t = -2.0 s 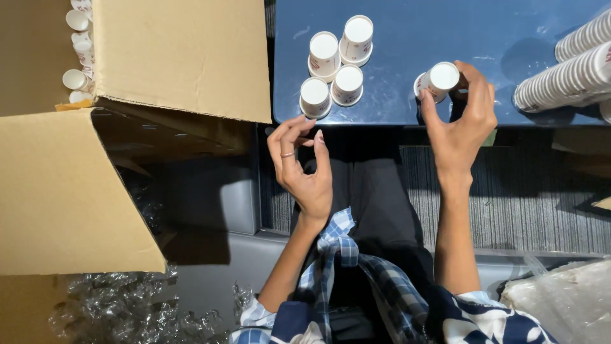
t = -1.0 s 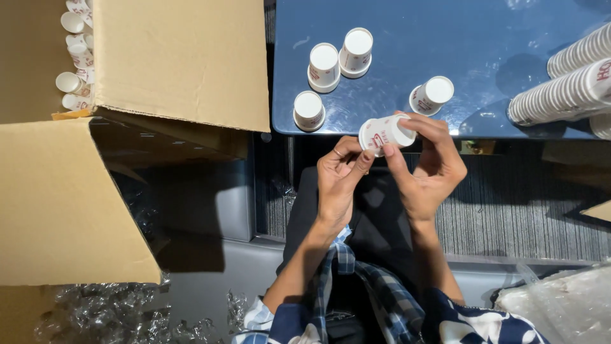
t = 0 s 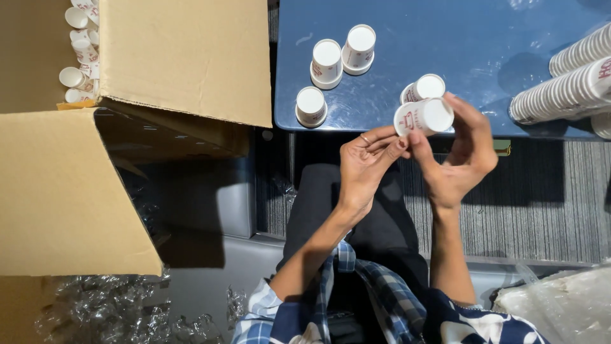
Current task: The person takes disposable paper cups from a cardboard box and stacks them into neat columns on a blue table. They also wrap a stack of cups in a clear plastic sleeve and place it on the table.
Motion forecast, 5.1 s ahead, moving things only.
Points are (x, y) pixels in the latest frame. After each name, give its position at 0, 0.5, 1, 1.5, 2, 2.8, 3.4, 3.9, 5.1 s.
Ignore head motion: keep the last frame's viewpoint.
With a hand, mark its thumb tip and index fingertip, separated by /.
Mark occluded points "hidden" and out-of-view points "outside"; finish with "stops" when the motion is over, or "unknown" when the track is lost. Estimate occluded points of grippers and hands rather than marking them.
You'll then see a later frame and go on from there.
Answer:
white paper cup with red print: (423, 118) (423, 96) (421, 94) hidden hidden hidden hidden hidden hidden
white paper cup with red print: (310, 107) (310, 107) (341, 121) (340, 123) (345, 122) (347, 121) (428, 81) (410, 90) hidden
nested white paper cups: (327, 63) (327, 63) (327, 63) (327, 63) (327, 63) (327, 63) (327, 63) (339, 99) (334, 128)
left hand: (401, 145)/(402, 127) (340, 124)/(272, 102) (357, 136)/(305, 107) (356, 138)/(313, 109) (360, 141)/(336, 111) (358, 139)/(334, 108) (358, 110)/(306, 69) (359, 113)/(310, 61) (325, 151)/(320, 139)
right hand: (415, 130)/(454, 99) (413, 105)/(442, 81) (337, 132)/(357, 101) (422, 95)/(454, 69) (379, 119)/(404, 97) (389, 97)/(408, 78) (404, 93)/(431, 74) (370, 114)/(392, 92) (411, 95)/(452, 67)

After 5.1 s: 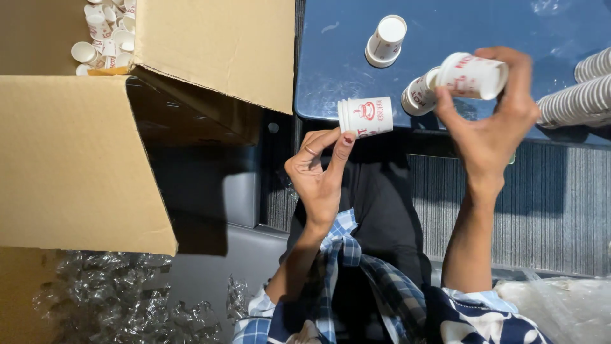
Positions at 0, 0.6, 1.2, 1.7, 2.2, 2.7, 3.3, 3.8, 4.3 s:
nested white paper cups: (366, 116) (398, 138) (354, 129) (404, 125) (442, 75) (443, 69) (443, 69) hidden hidden
nested white paper cups: (387, 40) (387, 40) (387, 40) (387, 40) (387, 40) (405, 118) (372, 123) (388, 117) (386, 108)
white paper cup with red print: hidden hidden hidden hidden hidden hidden (512, 75) (443, 69) (443, 69)
left hand: (353, 138)/(349, 126) (377, 156)/(374, 146) (331, 140)/(332, 131) (368, 126)/(373, 120) (400, 72)/(369, 19) (387, 137)/(386, 89) (372, 149)/(345, 118) (377, 140)/(357, 110) (379, 137)/(368, 121)
right hand: (445, 89)/(491, 64) (374, 166)/(380, 118) (434, 85)/(479, 46) (398, 148)/(439, 82) (423, 88)/(454, 49) (395, 137)/(446, 89) (485, 99)/(524, 65) (438, 104)/(464, 61) (485, 83)/(536, 43)

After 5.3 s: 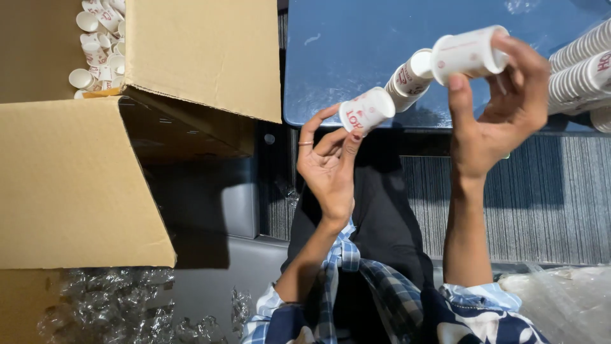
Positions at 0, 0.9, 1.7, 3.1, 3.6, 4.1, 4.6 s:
nested white paper cups: (367, 111) (419, 64) (399, 49) (399, 49) (399, 49) (399, 49) hidden
handful of printed paper cups: hidden hidden hidden hidden (389, 158) (332, 49) (323, 52)
white paper cup with red print: hidden hidden hidden hidden (416, 186) (357, 92) (442, 27)
white paper cup with red print: hidden hidden hidden hidden hidden (367, 50) (351, 51)
left hand: (361, 135)/(336, 108) (388, 124)/(370, 91) (388, 141)/(392, 132) (485, 236)/(494, 227) (394, 150)/(389, 123) (316, 38)/(319, 26) (303, 41)/(320, 26)
right hand: (449, 79)/(489, 47) (415, 78)/(440, 51) outside unknown

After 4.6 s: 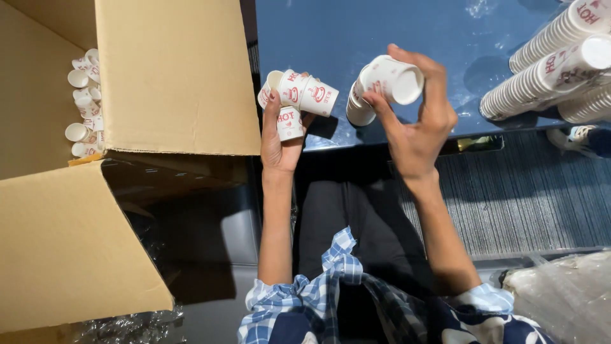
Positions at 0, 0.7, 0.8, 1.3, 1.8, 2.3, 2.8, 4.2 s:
handful of printed paper cups: (294, 100) (301, 142) (302, 147) (308, 151) (314, 154) (313, 162) (307, 161) (309, 173)
white paper cup with red print: (392, 80) (367, 83) (367, 83) hidden hidden hidden hidden hidden
white paper cup with red print: (320, 97) (326, 135) (328, 139) (380, 70) (363, 82) (363, 82) hidden hidden
white paper cup with red print: hidden hidden hidden (314, 137) (320, 140) (356, 123) (358, 82) hidden
left hand: (273, 95)/(288, 76) (281, 131)/(298, 115) (282, 134)/(299, 119) (285, 138)/(299, 128) (290, 140)/(305, 130) (296, 149)/(316, 133) (289, 148)/(319, 137) (279, 148)/(305, 131)
right hand: (365, 97)/(410, 61) (315, 162)/(319, 125) (320, 159)/(329, 124) (377, 89)/(405, 63) (350, 137)/(364, 107) (346, 142)/(363, 118) (349, 98)/(356, 72) (347, 93)/(369, 53)

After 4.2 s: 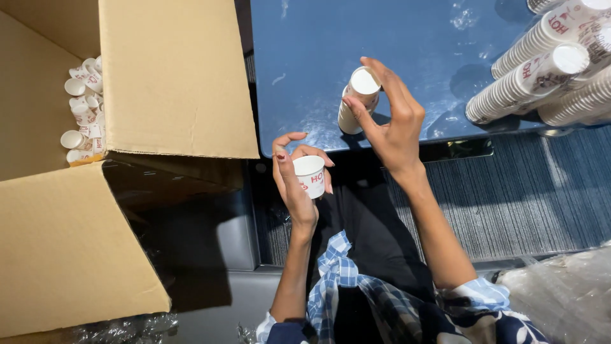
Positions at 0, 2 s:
left hand: (278, 153)/(304, 137) outside
right hand: (345, 99)/(366, 61) outside

